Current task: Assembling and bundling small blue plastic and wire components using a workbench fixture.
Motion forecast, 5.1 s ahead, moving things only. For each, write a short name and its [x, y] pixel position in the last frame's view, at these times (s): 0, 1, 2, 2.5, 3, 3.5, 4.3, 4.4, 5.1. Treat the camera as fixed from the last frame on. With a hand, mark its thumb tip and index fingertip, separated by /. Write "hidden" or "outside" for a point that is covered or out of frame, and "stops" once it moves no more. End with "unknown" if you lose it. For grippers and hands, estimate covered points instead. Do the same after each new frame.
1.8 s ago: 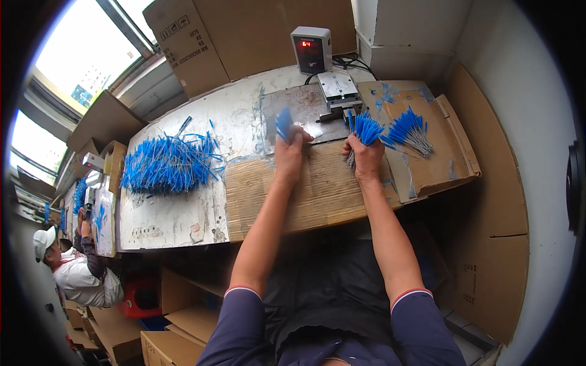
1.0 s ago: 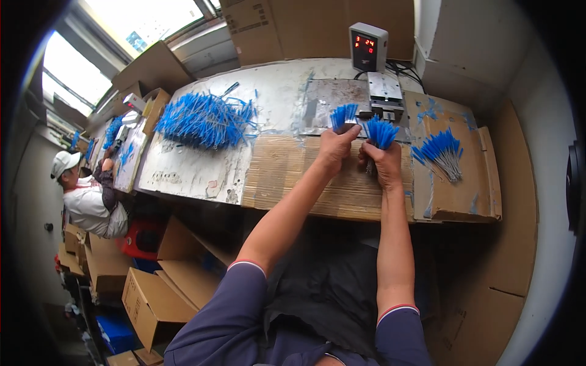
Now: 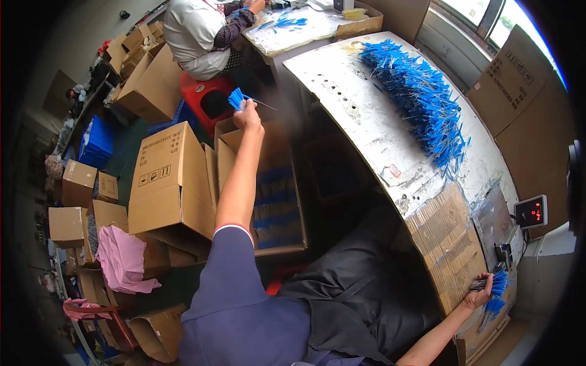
small bundle of blue-tipped wires: [239, 102] [304, 192] [331, 198] [339, 201] [363, 211] [479, 254] [490, 266] [494, 258] [501, 231]
thick bundle of blue-tipped wires: [492, 284] [487, 288] [487, 299] [489, 294] [489, 296] [476, 287] [488, 299] [490, 298] [498, 283]
left hand: [249, 98]/[249, 102] [315, 199]/[316, 200] [341, 207]/[341, 206] [350, 209]/[350, 209] [371, 221]/[372, 222] [478, 266]/[477, 263] [487, 279]/[485, 277] [491, 271]/[489, 269] [502, 239]/[499, 239]
right hand: [492, 275]/[489, 274] [488, 281]/[490, 281] [488, 286]/[489, 290] [489, 283]/[491, 286] [489, 284]/[491, 286] [469, 279]/[471, 277] [483, 288]/[485, 290] [485, 287]/[487, 289] [492, 277]/[493, 278]

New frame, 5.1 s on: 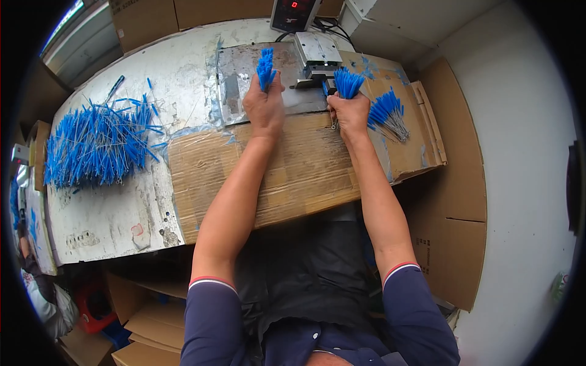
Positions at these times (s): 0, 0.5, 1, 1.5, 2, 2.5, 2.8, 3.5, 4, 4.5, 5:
small bundle of blue-tipped wires: [266, 71] [311, 85] [314, 87] [303, 78] [287, 70] [308, 80] [309, 80] [299, 74] [297, 69] stops
thick bundle of blue-tipped wires: [345, 91] [350, 94] [360, 103] [356, 105] [347, 90] [352, 96] [356, 101] [352, 104] [346, 93] stops
left hand: [276, 73]/[277, 76] [296, 94]/[298, 90] [297, 96]/[300, 89] [292, 91]/[290, 84] [286, 84]/[279, 77] [297, 92]/[294, 82] [296, 93]/[295, 82] [290, 88]/[288, 82] [288, 85]/[284, 79] stops
right hand: [330, 97]/[332, 96] [333, 96]/[338, 93] [346, 100]/[348, 98] [339, 104]/[343, 103] [327, 94]/[335, 94] [336, 92]/[337, 91] [341, 98]/[344, 96] [337, 105]/[340, 103] [327, 98]/[333, 98] stops

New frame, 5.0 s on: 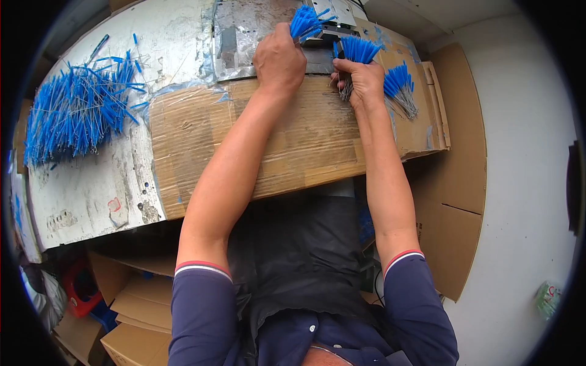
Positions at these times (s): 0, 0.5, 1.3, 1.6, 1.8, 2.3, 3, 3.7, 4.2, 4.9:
small bundle of blue-tipped wires: [305, 26] [317, 33] [323, 44] [306, 30] [307, 27] [306, 27] [320, 37] [312, 35] [306, 28] [321, 38]
thick bundle of blue-tipped wires: [356, 58] [360, 59] [365, 71] [360, 67] [362, 62] [361, 61] [362, 67] [356, 64] [353, 61] [362, 68]
left hand: [293, 39]/[286, 33] [300, 46]/[297, 36] [302, 52]/[305, 47] [294, 43]/[290, 38] [296, 41]/[291, 34] [295, 43]/[291, 33] [302, 48]/[300, 42] [296, 48]/[296, 44] [291, 42]/[290, 36] [301, 49]/[301, 45]
right hand: [334, 60]/[339, 61] [341, 55]/[343, 58] [346, 68]/[347, 68] [339, 67]/[343, 66] [342, 60]/[347, 59] [338, 60]/[345, 63] [345, 61]/[349, 62] [339, 64]/[344, 66] [336, 58]/[341, 62] [345, 62]/[349, 64]

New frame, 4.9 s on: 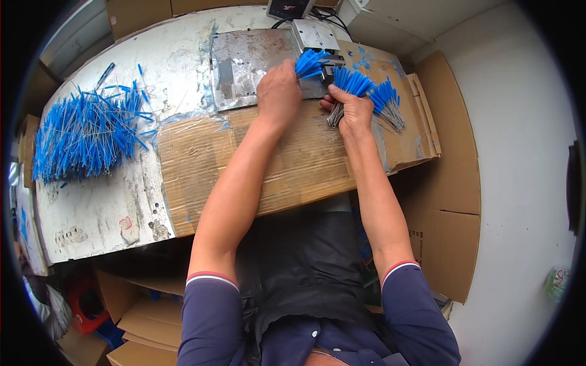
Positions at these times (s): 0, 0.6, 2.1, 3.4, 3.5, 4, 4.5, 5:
small bundle of blue-tipped wires: [309, 65] [304, 63] [307, 62] [296, 58] [296, 58] [307, 65] [311, 71] [296, 59]
left hand: [291, 77]/[291, 74] [289, 77]/[290, 71] [289, 73]/[289, 67] [281, 72]/[281, 68] [282, 70]/[282, 66] [291, 77]/[290, 69] [291, 81]/[294, 73] [281, 74]/[281, 70]

